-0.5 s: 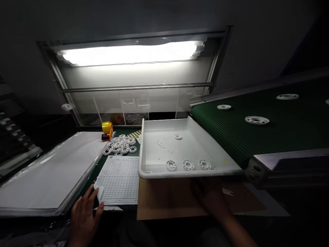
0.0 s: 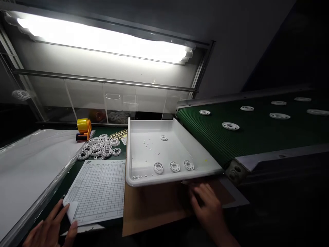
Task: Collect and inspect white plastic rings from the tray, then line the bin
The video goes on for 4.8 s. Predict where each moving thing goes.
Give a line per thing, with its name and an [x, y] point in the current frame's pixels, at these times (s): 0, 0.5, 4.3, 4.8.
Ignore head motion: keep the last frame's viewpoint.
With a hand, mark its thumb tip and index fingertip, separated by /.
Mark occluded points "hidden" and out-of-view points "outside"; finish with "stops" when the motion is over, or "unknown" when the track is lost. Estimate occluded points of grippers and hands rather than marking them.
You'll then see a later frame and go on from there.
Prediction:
stack of white plastic rings: [175, 167] [175, 167] [157, 147] [160, 159]
right hand: [196, 191]/[193, 192] [189, 169]/[192, 168] [157, 155]/[162, 150] [163, 168]/[164, 161]

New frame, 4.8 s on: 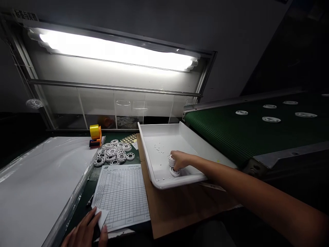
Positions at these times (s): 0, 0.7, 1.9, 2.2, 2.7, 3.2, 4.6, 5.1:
stack of white plastic rings: [172, 163] outside outside outside outside outside outside outside
right hand: [175, 171]/[175, 164] outside/[223, 228] outside outside outside outside outside outside

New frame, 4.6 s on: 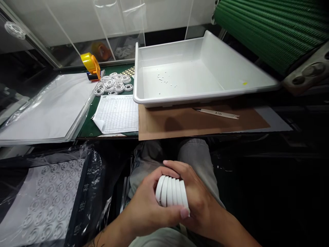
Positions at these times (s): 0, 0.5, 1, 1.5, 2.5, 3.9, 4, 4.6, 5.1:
stack of white plastic rings: [172, 193] [181, 196] [187, 200] [184, 200] [171, 194] [179, 188] [179, 188] [181, 193] [182, 199]
left hand: [189, 221]/[176, 182] [188, 217]/[179, 176] [198, 225]/[181, 180] [197, 223]/[177, 180] [183, 209]/[175, 174] [181, 203]/[172, 171] [181, 201]/[172, 172] [180, 204]/[175, 163] [185, 204]/[179, 182]
right hand: [165, 208]/[168, 165] [170, 214]/[172, 164] [172, 217]/[173, 164] [171, 221]/[175, 166] [208, 241]/[191, 216] [180, 193]/[171, 188] [181, 193]/[172, 190] [169, 224]/[166, 204] [170, 203]/[173, 166]

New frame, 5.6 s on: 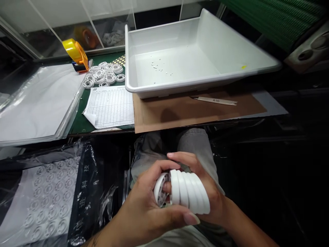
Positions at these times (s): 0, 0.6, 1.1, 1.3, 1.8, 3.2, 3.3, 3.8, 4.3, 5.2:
stack of white plastic rings: [183, 191] [179, 190] [174, 189] [160, 177] [166, 185] [155, 194] [153, 193] [159, 201] [158, 210] [152, 205]
left hand: [193, 221]/[181, 172] [188, 209]/[177, 169] [195, 220]/[177, 173] [178, 188]/[167, 159] [174, 196]/[178, 153] [191, 238]/[167, 168] outside/[163, 168] [180, 204]/[185, 161] [134, 213]/[182, 160] [123, 181]/[177, 155]
right hand: [171, 203]/[173, 158] [173, 198]/[173, 155] [166, 203]/[165, 166] [182, 193]/[175, 178] [177, 176]/[160, 179] [167, 188]/[146, 202] [166, 187]/[144, 205] [190, 212]/[179, 195] [218, 194]/[187, 178] [207, 174]/[183, 173]

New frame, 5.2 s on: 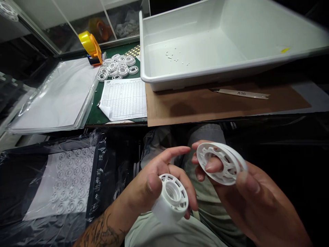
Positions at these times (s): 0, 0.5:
left hand: [141, 171]/[195, 150] [149, 170]/[189, 147]
right hand: [240, 173]/[205, 169] [240, 157]/[217, 142]

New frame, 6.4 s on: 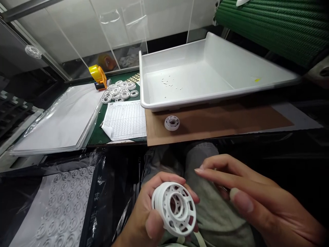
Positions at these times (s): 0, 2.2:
stack of white plastic rings: [174, 209] [207, 188]
left hand: [151, 224]/[183, 183] [150, 183]/[182, 178]

